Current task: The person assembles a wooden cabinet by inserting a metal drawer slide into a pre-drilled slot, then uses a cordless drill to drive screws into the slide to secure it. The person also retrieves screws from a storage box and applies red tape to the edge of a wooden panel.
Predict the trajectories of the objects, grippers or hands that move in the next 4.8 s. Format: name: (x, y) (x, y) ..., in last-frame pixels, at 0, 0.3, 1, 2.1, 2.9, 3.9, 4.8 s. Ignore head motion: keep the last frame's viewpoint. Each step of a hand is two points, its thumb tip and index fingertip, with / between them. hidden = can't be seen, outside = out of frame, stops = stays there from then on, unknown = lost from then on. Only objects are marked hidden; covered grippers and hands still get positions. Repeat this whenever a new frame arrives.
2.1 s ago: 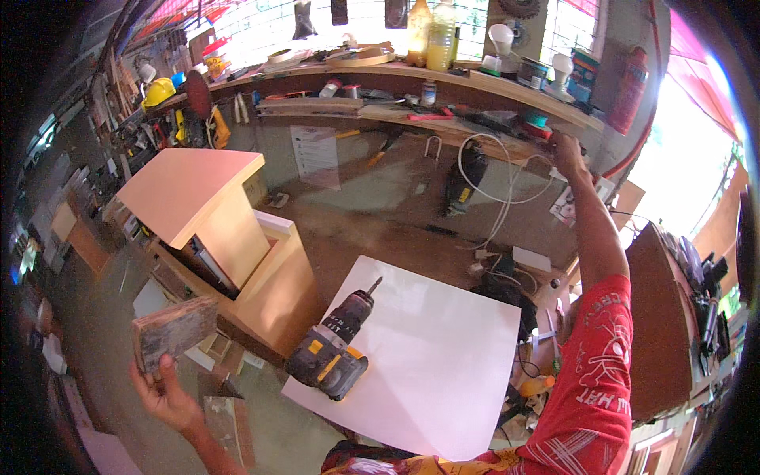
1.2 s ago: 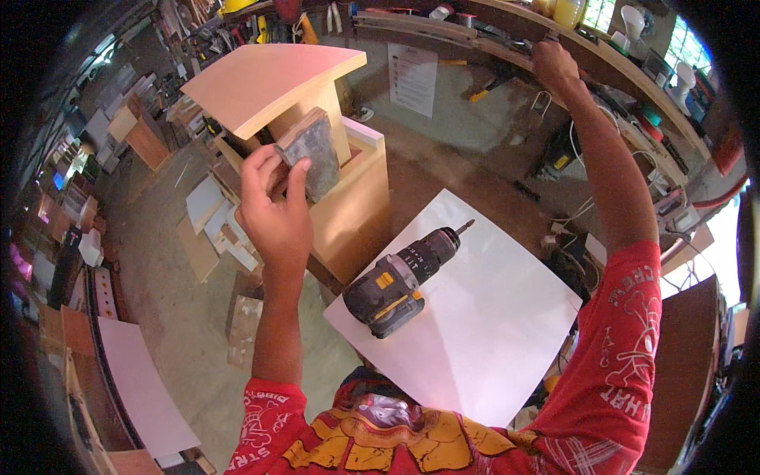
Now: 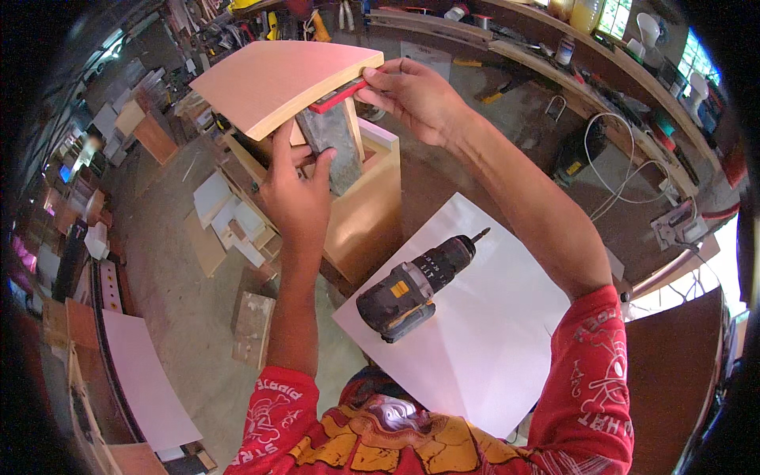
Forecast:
gray weathered wood block: (332, 145) (334, 145) (340, 145) (343, 133) stops
flat red strip: (338, 96) (340, 98) (340, 98) (337, 95) (334, 94) (330, 91) (322, 84)
left hand: (330, 153)/(288, 118) (331, 158)/(293, 120) (326, 113)/(301, 120) (315, 106)/(297, 102) (314, 102)/(302, 103) (308, 101)/(301, 109) (306, 94)/(292, 126)
right hand: (367, 70)/(368, 73) (370, 69)/(368, 71) (371, 67)/(358, 67) (365, 65)/(366, 69) (366, 65)/(369, 71) (364, 64)/(353, 72) (358, 61)/(351, 67)

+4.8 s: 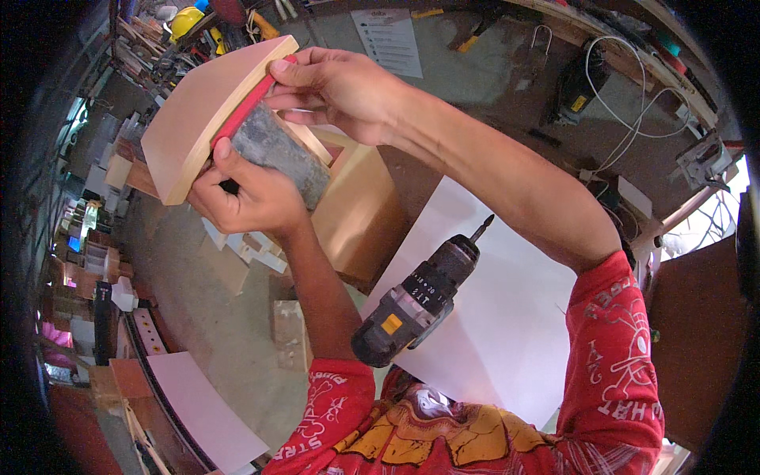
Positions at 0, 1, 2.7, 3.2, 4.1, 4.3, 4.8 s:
flat red strip: (249, 103) (302, 72) (276, 85) (269, 90) (264, 95) stops
left hand: (224, 133)/(231, 164) (227, 144)/(231, 162) (230, 145)/(226, 154) (234, 140)/(228, 148) (243, 138)/(230, 151) stops
right hand: (272, 66)/(271, 73) (338, 38)/(323, 45) (301, 51)/(303, 53) (282, 65)/(290, 64) (264, 107)/(290, 73) (274, 111)/(286, 71) (279, 117)/(282, 73)

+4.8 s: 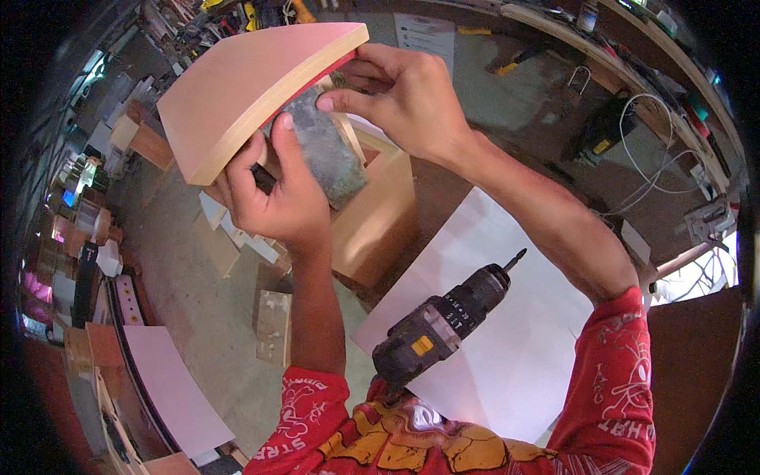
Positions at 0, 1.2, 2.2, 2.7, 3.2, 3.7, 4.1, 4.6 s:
left hand: (286, 118)/(264, 129) (336, 176)/(236, 157) (293, 253)/(266, 231) (369, 420)/(371, 414) outside outside outside outside
right hand: (330, 105)/(339, 60) (426, 163)/(396, 102) outside outside outside outside outside outside

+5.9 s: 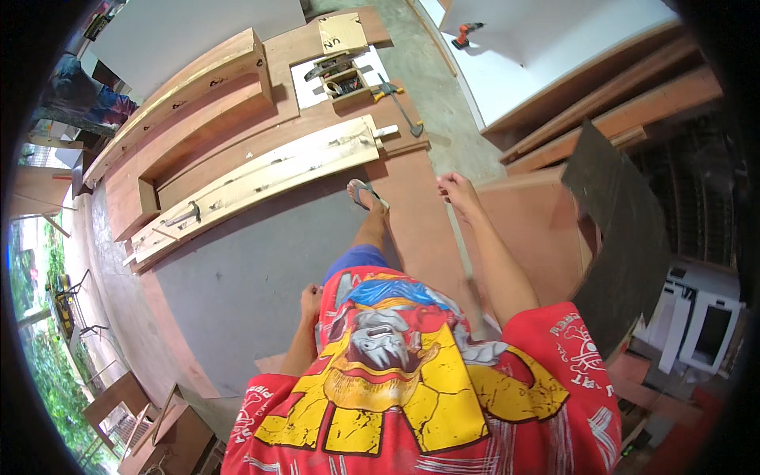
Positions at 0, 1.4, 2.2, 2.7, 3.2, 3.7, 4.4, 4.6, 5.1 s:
small clear plastic bag: hidden hidden (339, 82) (341, 79) (344, 80) (356, 93) hidden hidden hidden
long steel machete blade: (332, 64) (332, 64) hidden hidden hidden hidden (334, 67) (333, 69) (348, 96)
left hand: (325, 289)/(322, 291) (334, 100)/(332, 101) (333, 81)/(336, 83) (335, 82)/(337, 82) (342, 85)/(343, 85) (334, 94)/(335, 97) (329, 71)/(326, 63) (324, 72)/(325, 62) (340, 95)/(339, 84)
right hand: (438, 178)/(439, 182) (357, 130)/(358, 135) (354, 75)/(354, 77) (344, 73)/(345, 78) (347, 74)/(347, 78) (353, 92)/(359, 96) (354, 99)/(359, 102) stops

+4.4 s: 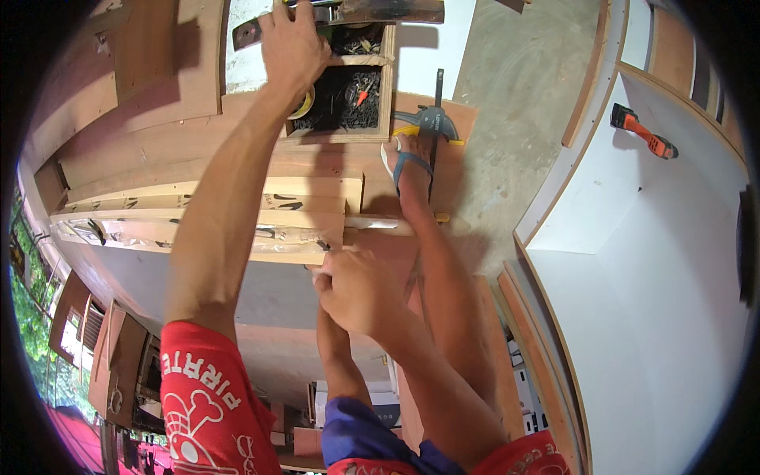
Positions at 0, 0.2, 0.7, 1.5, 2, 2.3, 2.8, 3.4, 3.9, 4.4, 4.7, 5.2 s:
long steel machete blade: (338, 14) (334, 11) (339, 115) (348, 118) stops
green tape measure: (317, 32) (317, 32) (317, 32) (285, 31) (265, 35) (299, 81) (333, 89) stops
left hand: (314, 30)/(313, 4) (301, 24)/outside (309, 139)/(321, 99) (298, 40)/(270, 41) (277, 39)/(257, 33) (295, 94)/(292, 65) (321, 37)/(324, 33) (320, 39)/(315, 39) (287, 43)/(285, 51) (213, 105)/(222, 93) (233, 97)/(239, 90) (214, 100)/(214, 91)
right hand: (324, 279)/(335, 276) (324, 275)/(336, 275) (320, 282)/(328, 278) (316, 284)/(320, 284) (311, 290)/(317, 289) (308, 296)/(319, 295) (315, 294)/(318, 299) (307, 295)/(317, 296) (338, 291)/(343, 283) (400, 35)/(401, 45) outside (330, 34)/(333, 33)

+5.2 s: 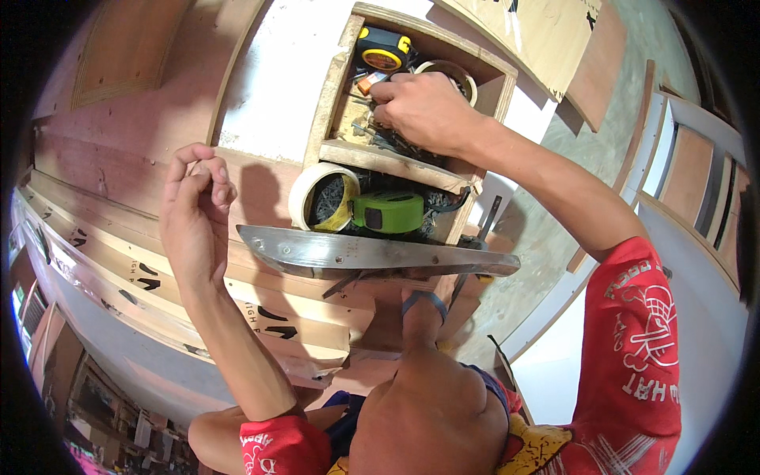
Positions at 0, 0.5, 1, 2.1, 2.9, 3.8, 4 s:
small metal screw: hidden hidden hidden (404, 103) hidden (328, 165) hidden
left hand: (205, 167)/(208, 150) (249, 154)/(255, 139) (270, 157)/(277, 140) (304, 149)/(308, 132) (266, 162)/(269, 140) (265, 126)/(329, 126) (254, 121)/(280, 141)
right hand: (392, 115)/(394, 114) (386, 108)/(390, 107) (395, 112)/(392, 104) (413, 106)/(398, 95) (438, 103)/(411, 83) (399, 175)/(389, 141) (464, 87)/(451, 60)

